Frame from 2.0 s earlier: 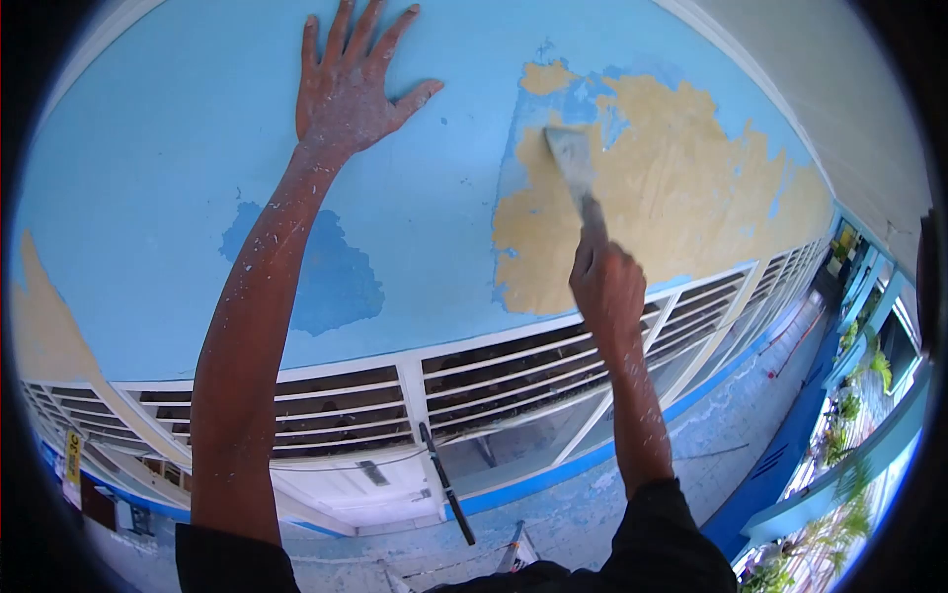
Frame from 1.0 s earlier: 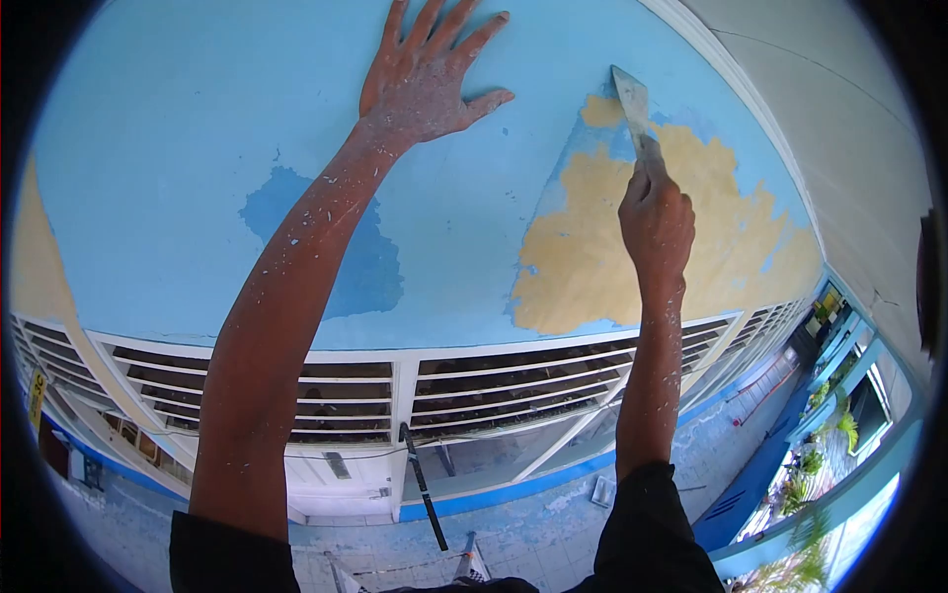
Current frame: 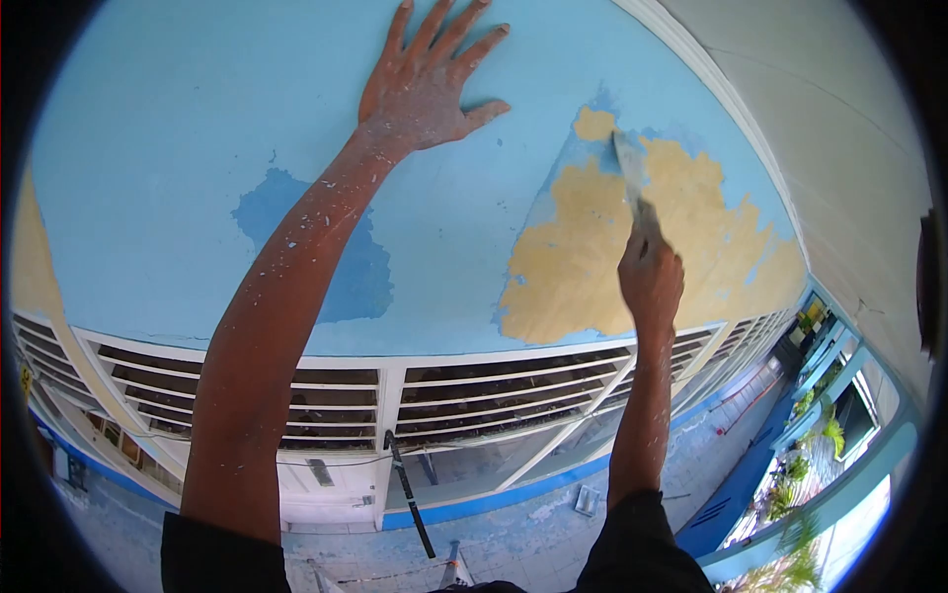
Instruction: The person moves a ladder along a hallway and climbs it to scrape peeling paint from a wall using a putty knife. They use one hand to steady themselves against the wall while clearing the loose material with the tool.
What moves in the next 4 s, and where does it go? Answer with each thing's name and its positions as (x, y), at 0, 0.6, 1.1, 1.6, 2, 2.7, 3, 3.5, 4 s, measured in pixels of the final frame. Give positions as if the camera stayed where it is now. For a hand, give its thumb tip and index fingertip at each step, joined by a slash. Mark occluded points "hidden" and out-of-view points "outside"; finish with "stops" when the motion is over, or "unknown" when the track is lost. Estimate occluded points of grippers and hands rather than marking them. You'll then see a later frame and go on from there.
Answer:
metal putty knife: (635, 184) (655, 186) (660, 190) (651, 194) (666, 184) (684, 181) (716, 186) (704, 208) (608, 280)
right hand: (641, 225)/(646, 201) (662, 225)/(667, 203) (662, 235)/(667, 213) (658, 237)/(665, 215) (671, 221)/(674, 201) (671, 214)/(682, 197) (705, 209)/(708, 203) (701, 227)/(701, 224) (586, 316)/(609, 288)

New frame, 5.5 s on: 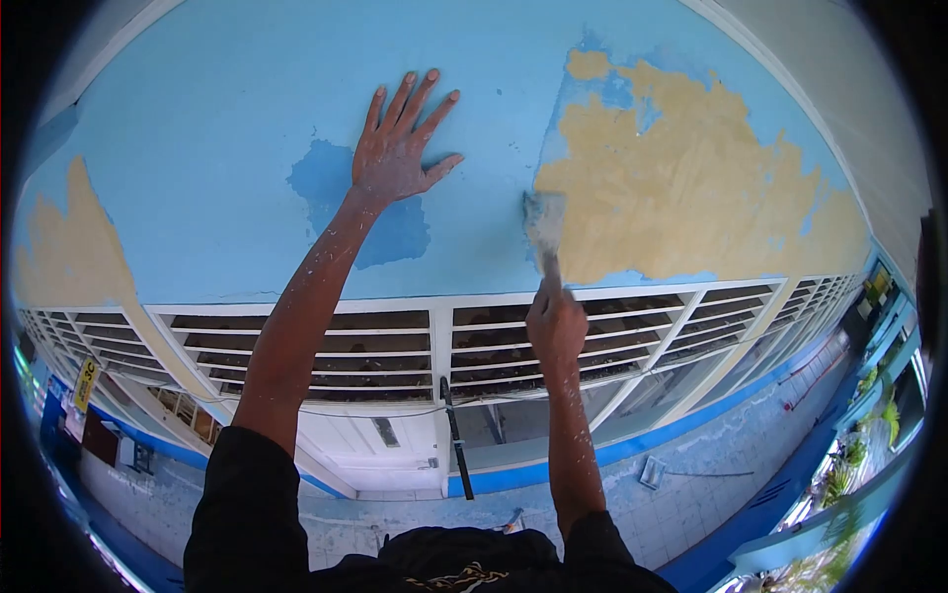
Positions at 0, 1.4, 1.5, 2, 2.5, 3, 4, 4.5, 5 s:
metal putty knife: (548, 248) (549, 198) (544, 218) (521, 259) (507, 264) (520, 225) (522, 185) (532, 155) (554, 207)
right hand: (543, 291)/(553, 260) (542, 250)/(553, 219) (535, 268)/(546, 237) (515, 301)/(522, 288) (500, 314)/(506, 315) (514, 273)/(518, 272) (512, 243)/(518, 244) (526, 216)/(534, 210) (552, 254)/(561, 228)

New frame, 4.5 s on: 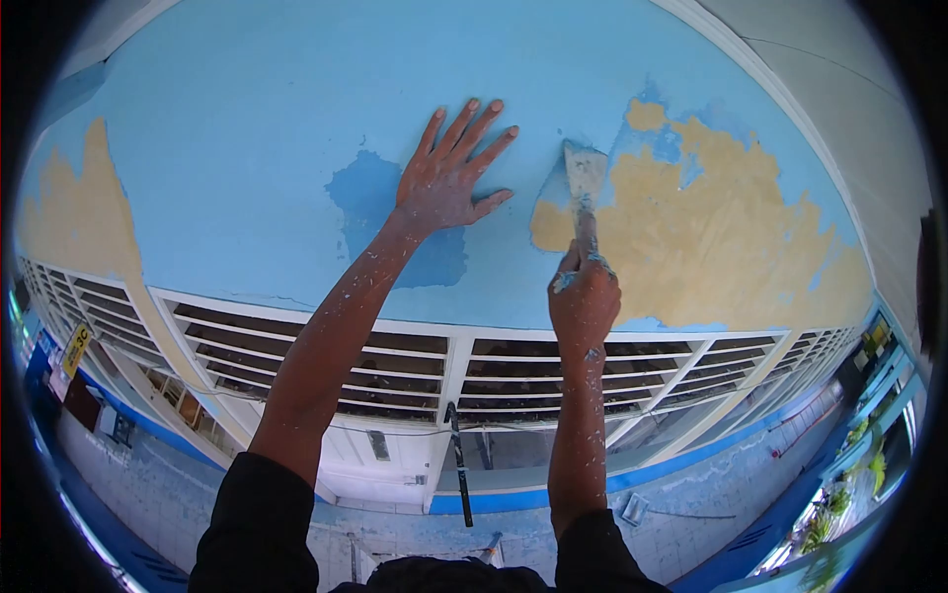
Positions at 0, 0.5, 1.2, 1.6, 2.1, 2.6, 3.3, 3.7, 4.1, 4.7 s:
metal putty knife: (585, 202) (595, 254) (629, 211) (623, 216) (617, 226) (612, 246) (631, 218) (642, 231) (611, 222) (578, 259)
right hand: (572, 262)/(579, 256) (589, 301)/(600, 275) (617, 259)/(621, 255) (615, 273)/(624, 252) (605, 269)/(607, 291) (597, 287)/(602, 297) (609, 278)/(613, 278) (623, 276)/(623, 292) (594, 275)/(595, 294) (567, 302)/(572, 316)

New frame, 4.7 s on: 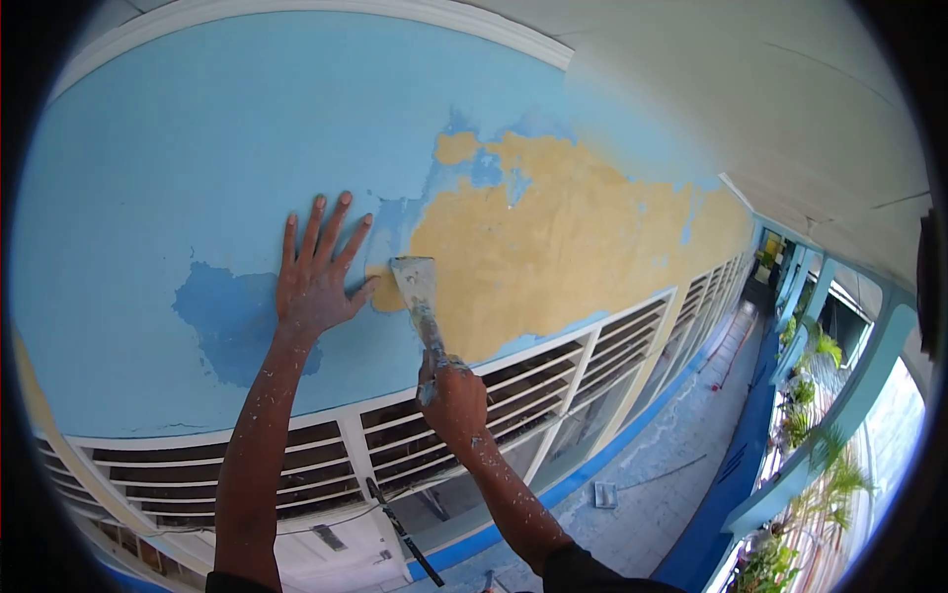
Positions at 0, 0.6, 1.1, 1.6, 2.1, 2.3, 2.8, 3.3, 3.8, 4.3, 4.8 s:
metal putty knife: (422, 311) (433, 255) (454, 240) (432, 267) (415, 317) (420, 280) (409, 274) (399, 316) (399, 288) (420, 267) (436, 237)
left hand: (374, 279)/(366, 217) (377, 282)/(369, 218) (376, 284)/(360, 215) (373, 279)/(364, 219) (366, 273)/(360, 217) (362, 267)/(351, 211) (353, 258)/(348, 210) stops
right hand: (425, 357)/(436, 367) (435, 322)/(443, 331) (456, 301)/(470, 295) (434, 329)/(440, 335) (422, 358)/(428, 365) (427, 340)/(433, 348) (416, 336)/(425, 351) (411, 361)/(417, 363) (407, 342)/(416, 355) (425, 322)/(432, 332) (435, 293)/(441, 303)

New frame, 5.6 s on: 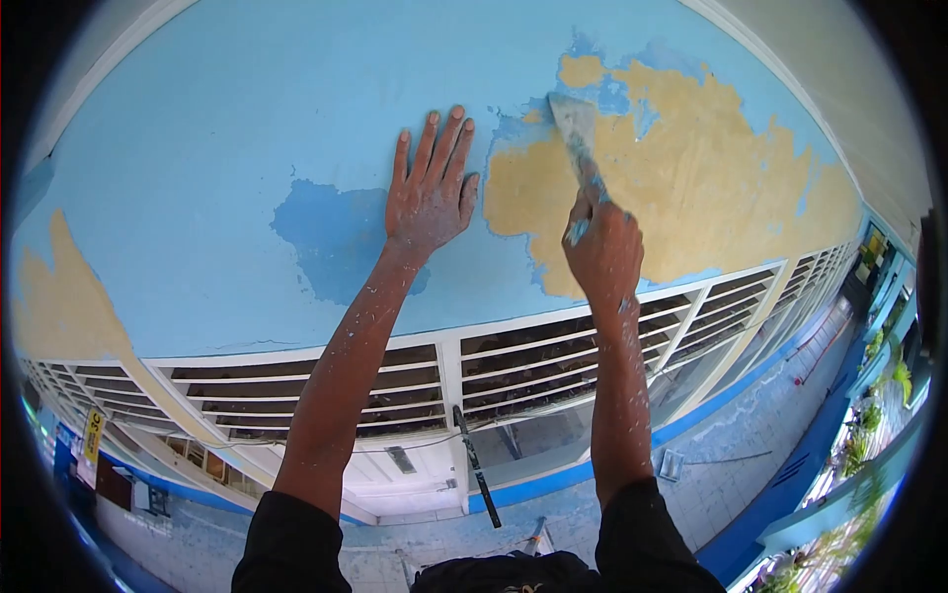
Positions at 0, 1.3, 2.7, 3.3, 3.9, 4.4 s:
metal putty knife: (582, 153) (557, 128) (557, 153) (556, 163) (557, 187) (565, 166)
right hand: (580, 208)/(587, 226) (557, 193)/(569, 212) (560, 214)/(571, 227) (555, 223)/(568, 246) (558, 230)/(569, 254) (568, 207)/(579, 228)

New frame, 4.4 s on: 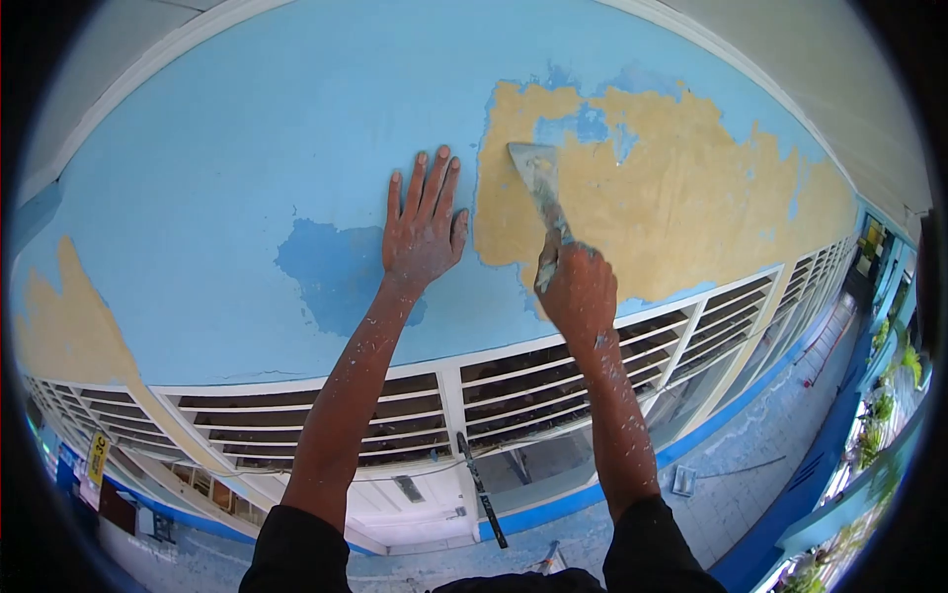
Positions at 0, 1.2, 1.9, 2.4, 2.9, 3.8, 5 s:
metal putty knife: (547, 197) (579, 129) (567, 159) (580, 149) (572, 192) (590, 144) (610, 174)
right hand: (550, 235)/(563, 255) (576, 175)/(588, 189) (574, 209)/(585, 222) (582, 203)/(592, 216) (579, 231)/(589, 227) (590, 190)/(599, 200) (609, 218)/(615, 220)

